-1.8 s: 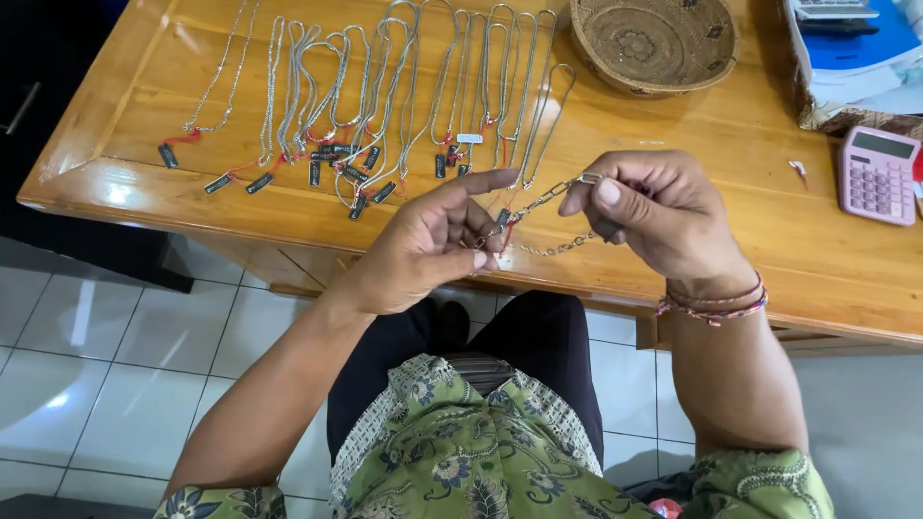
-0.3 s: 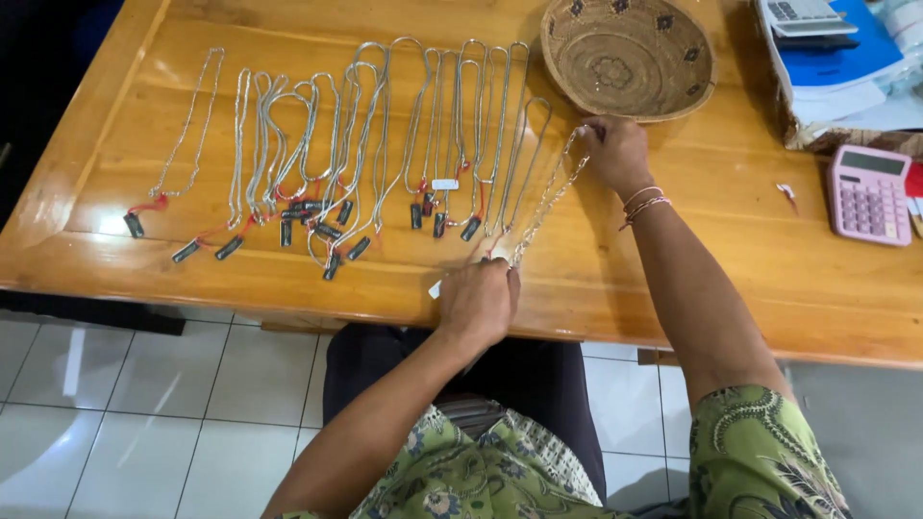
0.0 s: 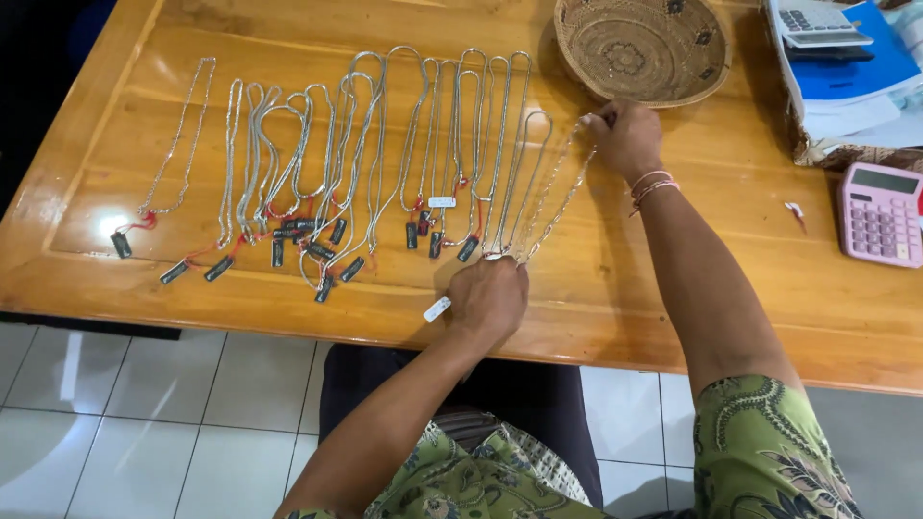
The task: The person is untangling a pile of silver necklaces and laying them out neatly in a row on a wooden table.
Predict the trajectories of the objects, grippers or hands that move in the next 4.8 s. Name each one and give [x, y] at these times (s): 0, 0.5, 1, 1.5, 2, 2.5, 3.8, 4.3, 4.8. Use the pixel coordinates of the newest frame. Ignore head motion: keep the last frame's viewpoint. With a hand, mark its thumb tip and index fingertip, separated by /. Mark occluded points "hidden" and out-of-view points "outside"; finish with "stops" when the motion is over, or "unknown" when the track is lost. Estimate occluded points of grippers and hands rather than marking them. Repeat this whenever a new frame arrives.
silver open-link chain necklace: [557, 190] [544, 186] [541, 188] [543, 177] stops
left hand: [524, 269]/[509, 287] [533, 287]/[528, 251] [548, 289]/[530, 247] [403, 246]/[382, 214] [367, 220]/[360, 204] [313, 205]/[313, 203] [345, 82]/[349, 86] [417, 93]/[404, 93] [413, 87]/[413, 93]
right hand: [590, 122]/[596, 117] [569, 137]/[568, 130] [544, 116]/[538, 111] [493, 179]/[492, 176] [508, 217]/[503, 215] [515, 212]/[511, 213] [538, 204]/[535, 200] stops

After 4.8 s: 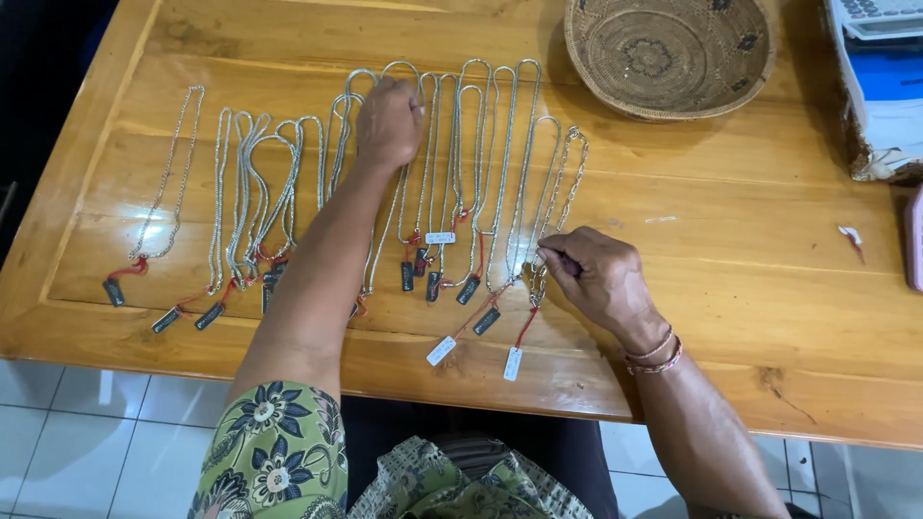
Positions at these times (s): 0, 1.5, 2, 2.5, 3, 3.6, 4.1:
thin silver necklace with black tag: [420, 161] [628, 338] [611, 341] [610, 314] [610, 335] [616, 345] [619, 351]
left hand: [413, 107]/[413, 113] [528, 381]/[519, 386] [553, 377]/[535, 324] [490, 280]/[473, 224] [507, 433]/[517, 383] [517, 399]/[520, 369] [525, 412]/[527, 378]
right hand: [544, 252]/[542, 246] [738, 247]/[750, 253] [685, 261]/[693, 257] [692, 255]/[695, 255] [683, 252]/[690, 247] [655, 359]/[659, 343] [536, 386]/[536, 382]

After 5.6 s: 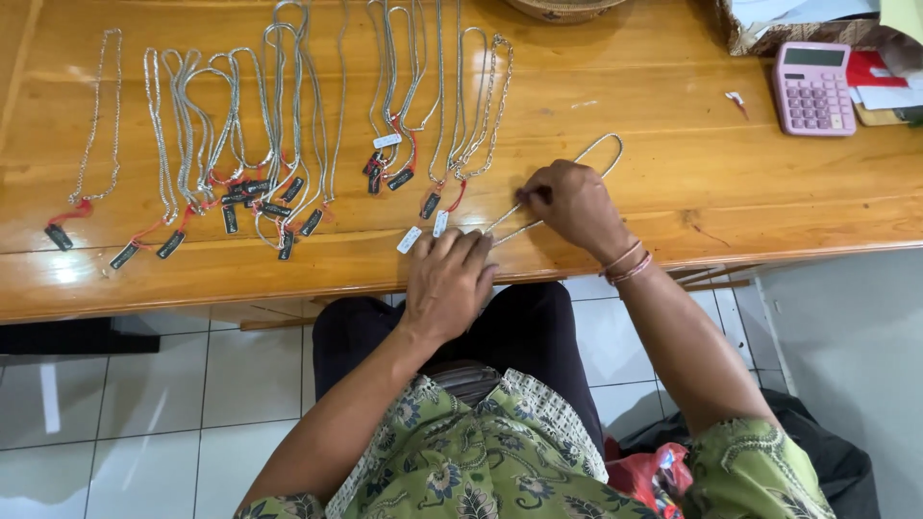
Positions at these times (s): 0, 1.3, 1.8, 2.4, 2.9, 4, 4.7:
thin silver necklace with black tag: [548, 195] [547, 197] [538, 201] [546, 202] [538, 204] [532, 208] [533, 199]
left hand: [502, 265]/[491, 237] [477, 240]/[476, 231] [471, 240]/[465, 236] [486, 221]/[481, 220] [491, 220]/[484, 216] [468, 224]/[458, 222] [459, 235]/[446, 237]
right hand: [532, 200]/[526, 193] [510, 220]/[504, 210] [532, 201]/[524, 195] [582, 162]/[578, 155] [553, 181]/[546, 175] [492, 212]/[483, 208] [600, 190]/[593, 183]

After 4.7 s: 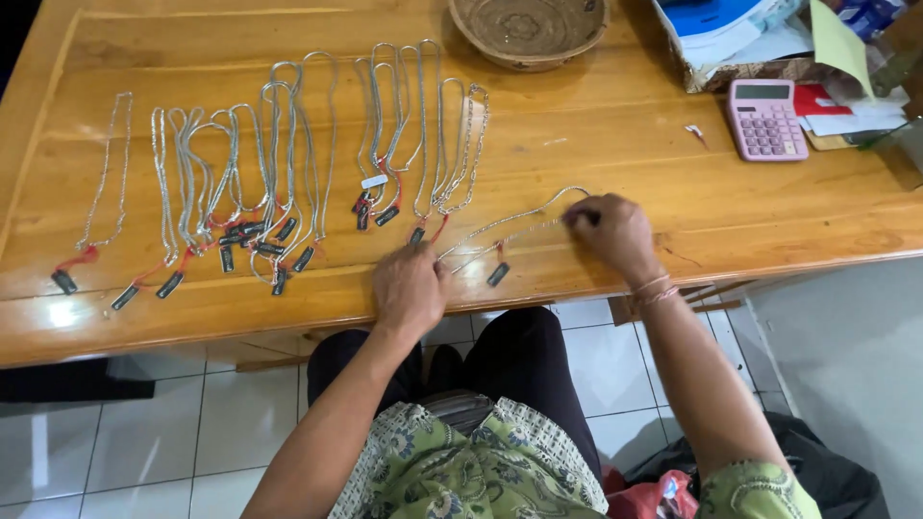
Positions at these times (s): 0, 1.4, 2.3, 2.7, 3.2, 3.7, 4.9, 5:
thin silver necklace with black tag: [512, 231] [520, 233] [518, 236] [519, 237] [508, 240] [501, 251] [505, 246] [497, 253]
left hand: [443, 267]/[431, 270] [467, 288]/[444, 257] [469, 296]/[442, 258] [467, 295]/[440, 260] [467, 297]/[439, 263] [467, 298]/[440, 269] [462, 314]/[434, 277] [462, 317]/[436, 280]
right hand: [574, 220]/[568, 213] [477, 241]/[468, 237] [479, 247]/[471, 241] [464, 257]/[455, 250] [497, 238]/[487, 234] [526, 224]/[520, 218] [476, 252]/[468, 249] [524, 228]/[518, 224]

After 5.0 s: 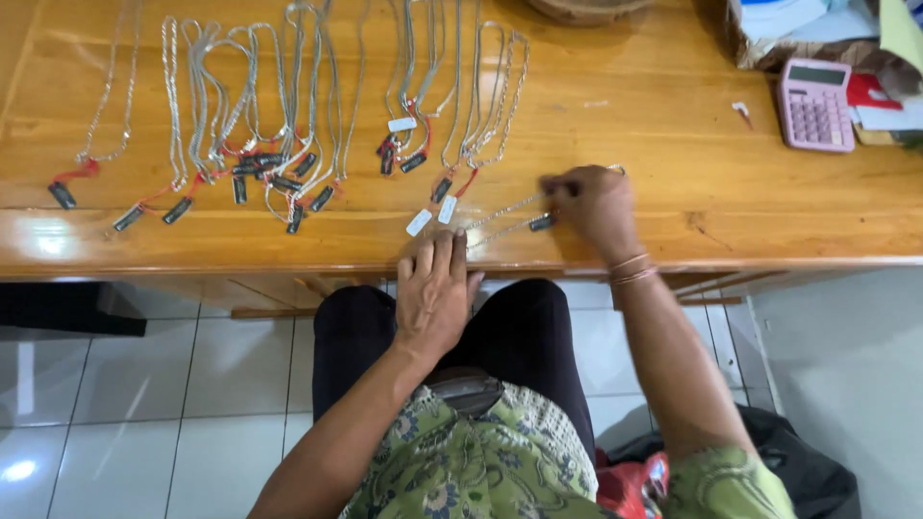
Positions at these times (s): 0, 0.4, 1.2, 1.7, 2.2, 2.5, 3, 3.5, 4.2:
thin silver necklace with black tag: [526, 211] [537, 201] [527, 209] [526, 208] [531, 206] [532, 208] [530, 209] [531, 210] [544, 201]
left hand: [485, 273]/[462, 232] [482, 270]/[460, 234] [483, 270]/[458, 227] [485, 273]/[462, 233] [458, 205]/[455, 194] [428, 196]/[429, 193] [411, 199]/[407, 190] [385, 180]/[382, 184] [519, 282]/[499, 224]
right hand: [555, 189]/[549, 184] [486, 212]/[475, 207] [559, 188]/[557, 182] [548, 186]/[542, 178] [565, 188]/[564, 178] [564, 189]/[562, 180] [564, 191]/[561, 182] [563, 191]/[562, 183] [533, 191]/[528, 185]

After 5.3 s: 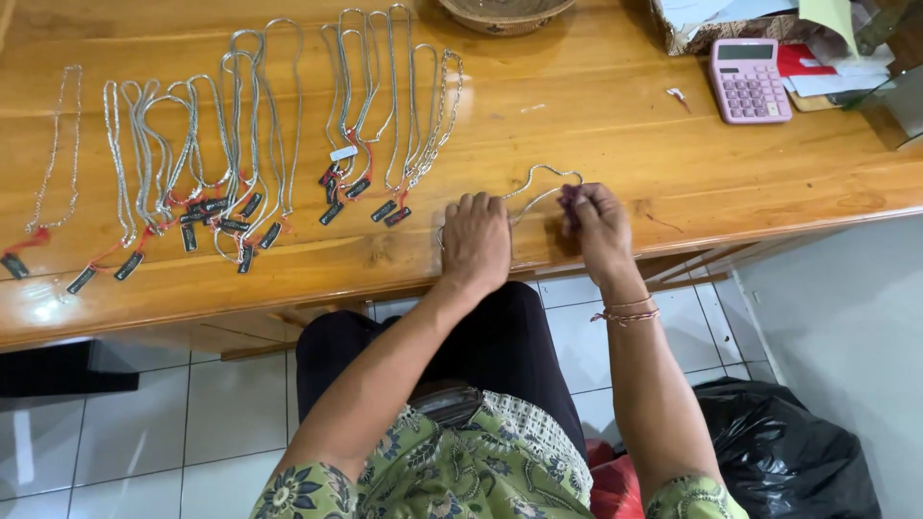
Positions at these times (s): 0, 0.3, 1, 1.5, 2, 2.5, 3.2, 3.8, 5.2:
thin silver necklace with black tag: [528, 199] [519, 204] [483, 213] [491, 201] [488, 203] [482, 206] [486, 204] [481, 203] [478, 214]
left hand: [501, 217]/[499, 217] [505, 194]/[504, 206] [383, 159]/[393, 163] [415, 227]/[411, 233] [381, 258]/[371, 251] [418, 268]/[413, 248] [420, 269]/[414, 250] [413, 269]/[412, 253] [414, 272]/[408, 255]
right hand: [579, 199]/[570, 201] [524, 214]/[505, 222] [564, 229]/[550, 224] [542, 140]/[544, 132] [556, 185]/[557, 179] [490, 223]/[488, 213] [468, 232]/[466, 225] [468, 220]/[466, 212] [497, 184]/[493, 179]

